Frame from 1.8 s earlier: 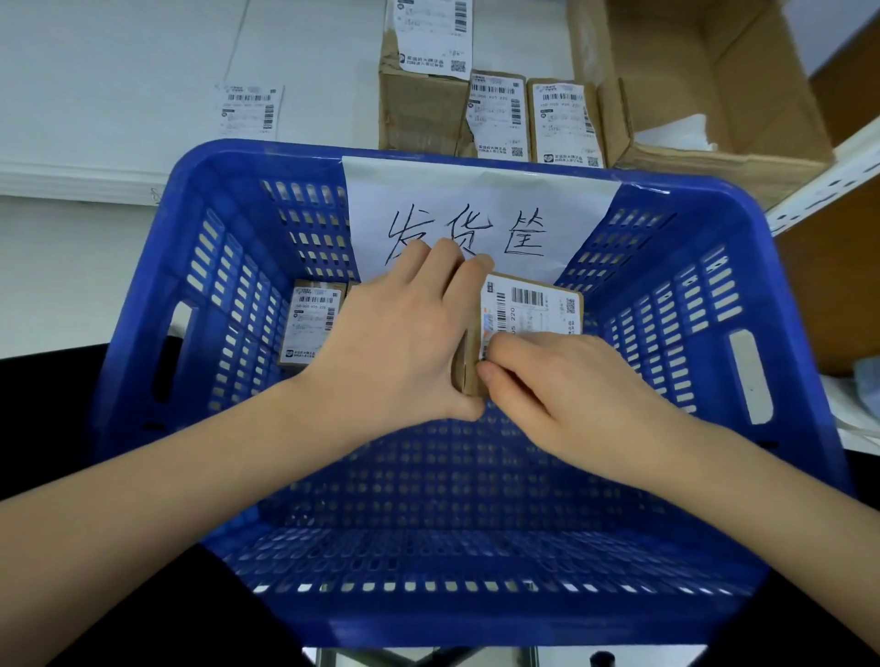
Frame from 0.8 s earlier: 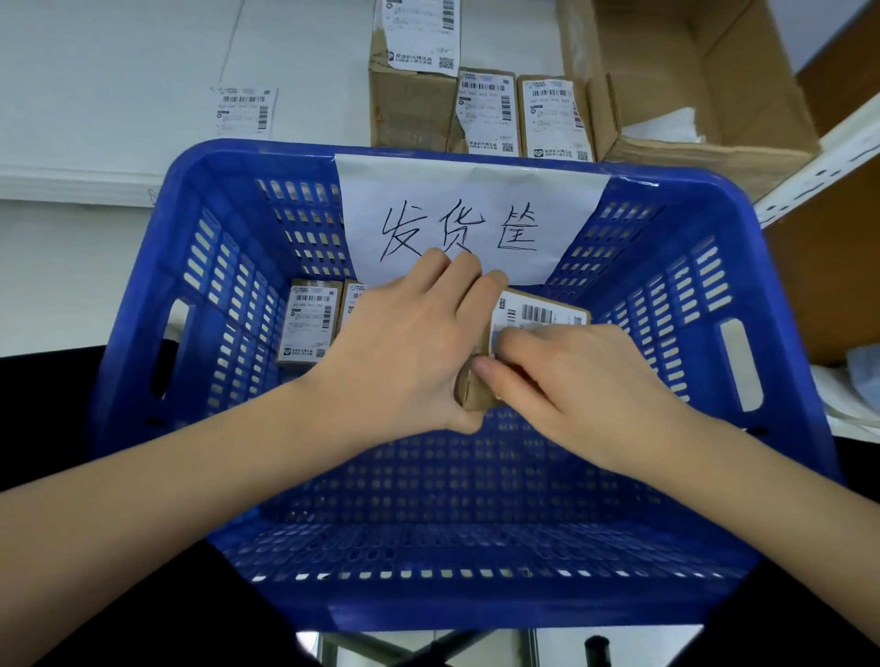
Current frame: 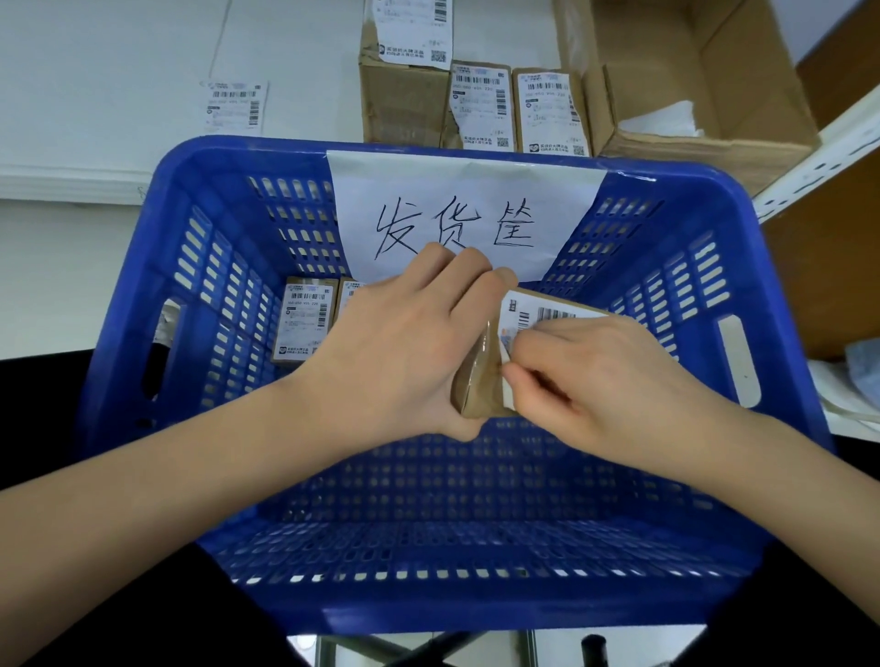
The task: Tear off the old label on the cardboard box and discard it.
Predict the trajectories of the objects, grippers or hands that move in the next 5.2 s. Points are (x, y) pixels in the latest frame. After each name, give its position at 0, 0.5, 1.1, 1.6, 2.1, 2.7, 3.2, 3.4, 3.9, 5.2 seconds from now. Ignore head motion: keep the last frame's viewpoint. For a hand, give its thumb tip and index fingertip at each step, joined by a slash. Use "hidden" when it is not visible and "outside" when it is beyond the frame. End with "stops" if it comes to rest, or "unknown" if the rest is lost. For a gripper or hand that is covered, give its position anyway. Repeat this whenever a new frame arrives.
small brown cardboard box: (506, 351) (504, 354) (517, 362) (524, 363) (516, 351) (537, 356) (541, 356) (546, 353) (561, 353) (512, 343)
white shipping label: (543, 334) (537, 340) (539, 354) (554, 359) (557, 339) (566, 347) (573, 350) (578, 349) (590, 351) (553, 336)
left hand: (469, 406)/(482, 291) (470, 410)/(486, 297) (481, 406)/(503, 295) (499, 411)/(520, 289) (482, 390)/(493, 283) (510, 411)/(504, 279) (508, 415)/(508, 277) (508, 412)/(505, 273) (509, 412)/(501, 277) (478, 404)/(479, 271)
right hand: (503, 360)/(544, 377) (512, 360)/(553, 386) (516, 347)/(538, 375) (540, 343)/(572, 384) (506, 337)/(546, 370) (531, 335)/(576, 382) (543, 340)/(594, 389) (553, 335)/(603, 388) (564, 334)/(610, 391) (555, 313)/(538, 294)

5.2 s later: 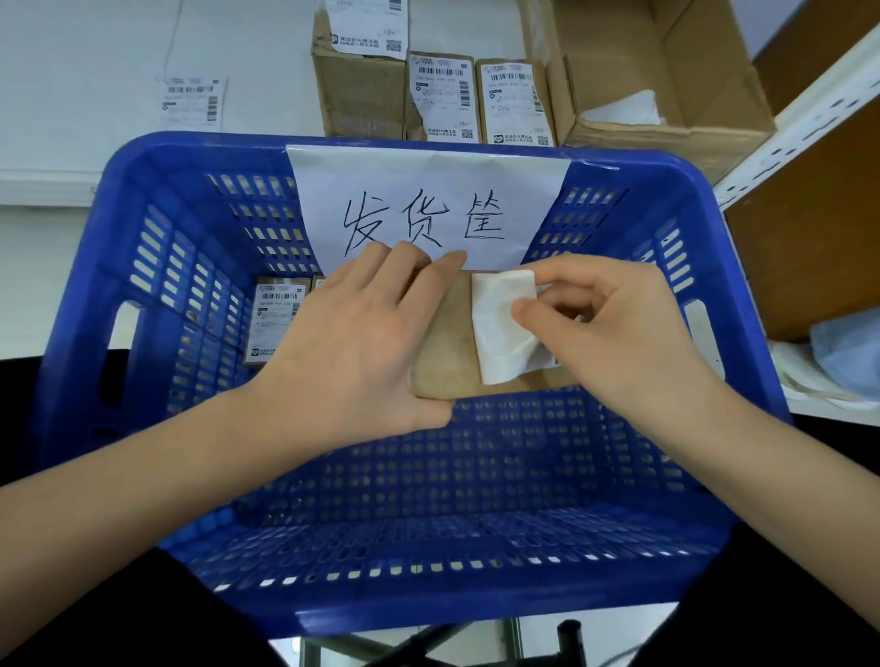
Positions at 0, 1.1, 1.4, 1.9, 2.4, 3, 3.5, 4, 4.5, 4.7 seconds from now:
small brown cardboard box: (474, 334) (463, 321) (459, 314) (460, 312) (461, 307) (440, 293) (448, 306) (443, 290) (453, 290) (442, 288)
white shipping label: (512, 325) (512, 323) (510, 320) (511, 311) (510, 308) (492, 290) (492, 301) (493, 280) (506, 279) (494, 275)
left hand: (441, 397)/(440, 263) (439, 375)/(467, 280) (423, 376)/(463, 286) (435, 359)/(469, 272) (427, 368)/(469, 283) (409, 364)/(437, 278) (415, 377)/(447, 294) (424, 350)/(448, 268) (427, 346)/(456, 263) (420, 345)/(444, 264)
right hand: (514, 302)/(494, 283) (516, 311)/(479, 303) (496, 311)/(483, 324) (503, 307)/(492, 299) (508, 294)/(508, 293) (512, 346)/(497, 283) (494, 340)/(499, 298) (508, 304)/(505, 291) (503, 314)/(520, 312) (495, 303)/(484, 308)

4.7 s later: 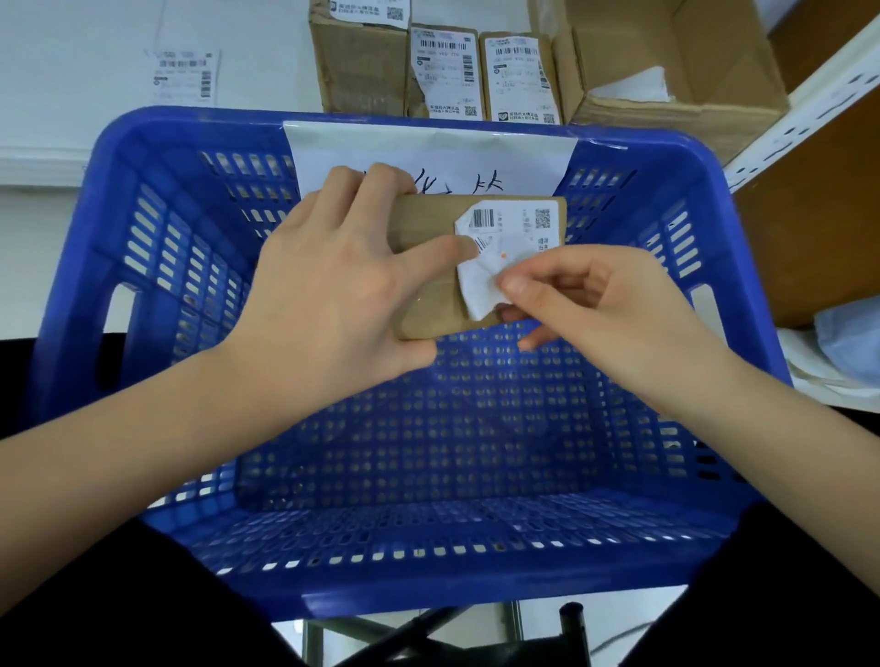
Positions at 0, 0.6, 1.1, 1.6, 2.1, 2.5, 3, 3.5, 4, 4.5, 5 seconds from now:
small brown cardboard box: (447, 268) (454, 288) (458, 302) (462, 291) (466, 297) (468, 308) (481, 310) (484, 310) (487, 318) (493, 308) (446, 333)
white shipping label: (500, 254) (507, 274) (509, 290) (511, 280) (513, 285) (518, 298) (527, 302) (542, 298) (554, 306) (563, 290) (500, 322)
left hand: (424, 327)/(449, 244) (433, 349)/(454, 268) (442, 355)/(459, 285) (440, 345)/(464, 266) (446, 350)/(472, 268) (454, 342)/(465, 266) (440, 367)/(443, 238) (448, 375)/(434, 247) (447, 381)/(432, 256) (463, 370)/(437, 252) (467, 382)/(424, 259)
right hand: (502, 284)/(491, 289) (502, 295)/(495, 294) (478, 315)/(523, 291) (507, 283)/(502, 296) (509, 285)/(488, 292) (487, 295)/(498, 312) (511, 286)/(518, 307) (532, 281)/(543, 298) (550, 282)/(562, 304) (572, 264)/(589, 285) (508, 302)/(516, 319)

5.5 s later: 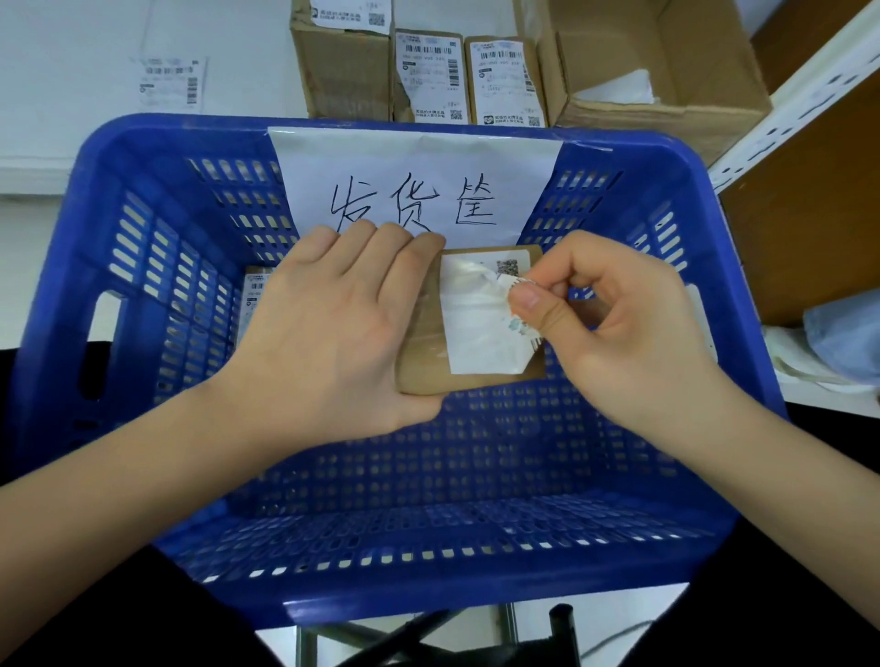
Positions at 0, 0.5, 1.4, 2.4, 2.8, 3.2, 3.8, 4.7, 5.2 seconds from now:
small brown cardboard box: (426, 322) (429, 320) (411, 327) (413, 323) (410, 312) (399, 282) (407, 291) (404, 301) (415, 310)
white shipping label: (488, 311) (513, 310) (486, 308) (484, 307) (483, 294) (477, 267) (487, 281) (480, 284) (489, 288)
left hand: (433, 369)/(399, 246) (431, 373)/(405, 243) (425, 385)/(451, 270) (427, 373)/(458, 268) (429, 362)/(459, 254) (425, 326)/(455, 216) (426, 340)/(464, 226) (422, 347)/(454, 235) (445, 358)/(460, 244)
right hand: (510, 286)/(518, 307) (553, 281)/(555, 299) (525, 269)/(533, 289) (496, 298)/(509, 300) (489, 280)/(514, 305) (500, 244)/(499, 239) (510, 237)/(493, 240) (499, 249)/(481, 283) (504, 263)/(500, 287)

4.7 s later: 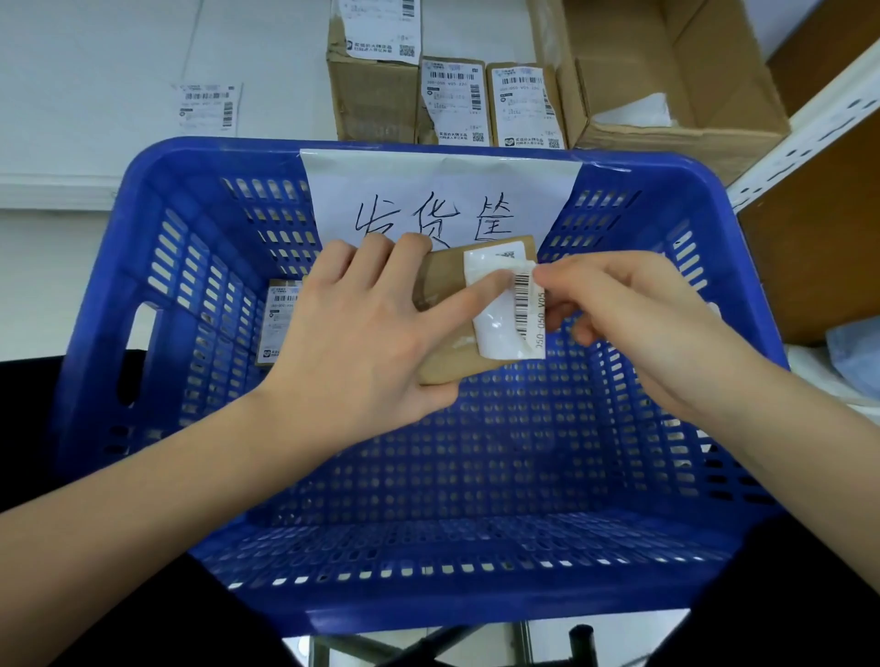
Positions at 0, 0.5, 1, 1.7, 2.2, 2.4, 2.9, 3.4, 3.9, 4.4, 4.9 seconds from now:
small brown cardboard box: (430, 316) (442, 326) (440, 323) (440, 333) (430, 340) (424, 335) (433, 334) (440, 341) (436, 338) (439, 340) (431, 328)
white shipping label: (506, 301) (514, 305) (509, 302) (516, 317) (505, 323) (497, 320) (505, 318) (512, 330) (505, 325) (508, 328) (500, 312)
left hand: (446, 361)/(480, 254) (469, 373)/(486, 263) (467, 365)/(487, 255) (454, 378)/(447, 285) (442, 384)/(439, 302) (437, 379)/(424, 296) (447, 378)/(433, 288) (452, 383)/(448, 295) (449, 378)/(437, 291) (457, 376)/(440, 294) (445, 367)/(429, 279)
right hand: (525, 269)/(507, 300) (529, 281)/(524, 304) (521, 292)/(525, 298) (539, 289)/(552, 304) (530, 322)/(537, 331) (500, 296)/(502, 323) (483, 309)/(504, 314) (494, 293)/(496, 313) (509, 287)/(497, 316) (485, 318)/(521, 349) (480, 336)/(513, 354)

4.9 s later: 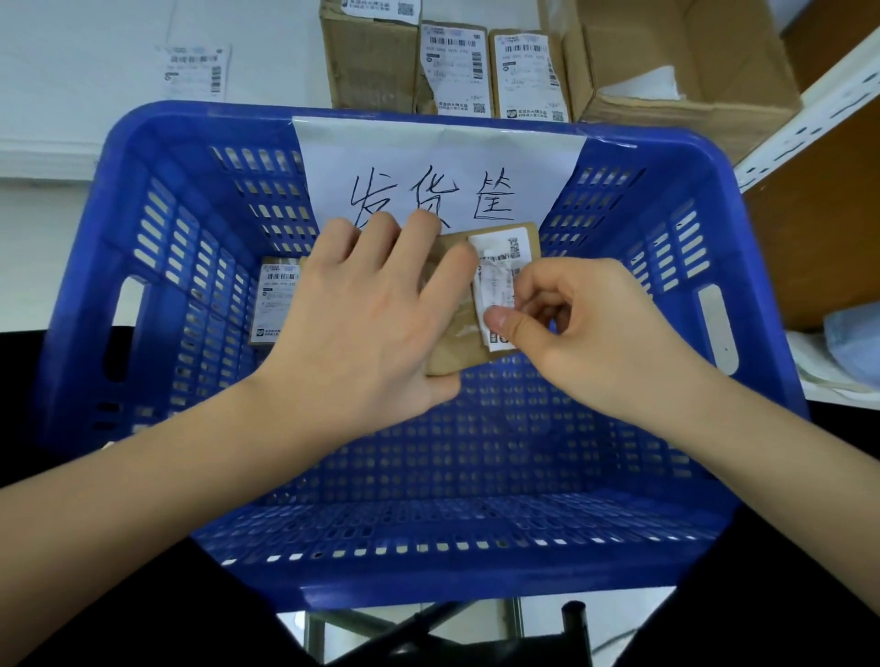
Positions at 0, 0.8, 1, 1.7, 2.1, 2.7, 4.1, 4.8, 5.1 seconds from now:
small brown cardboard box: (429, 304) (433, 304) (431, 298) (439, 260) (431, 273) (423, 297) (433, 314) (411, 278) (408, 279)
white shipping label: (500, 287) (504, 292) (513, 288) (553, 253) (543, 262) (513, 277) (527, 305) (502, 259) (498, 257)
left hand: (443, 345)/(427, 253) (441, 354)/(423, 260) (441, 348)/(424, 254) (442, 329)/(430, 202) (434, 329)/(427, 220) (428, 344)/(430, 256) (440, 362)/(445, 265) (429, 330)/(413, 237) (425, 331)/(407, 240)
right hand: (479, 312)/(513, 331) (495, 280)/(510, 293) (508, 281)/(540, 286) (559, 242)/(589, 252) (553, 241)/(567, 259) (519, 255)/(538, 295) (520, 250)/(517, 265) (495, 277)/(500, 302) (488, 303)/(497, 322)

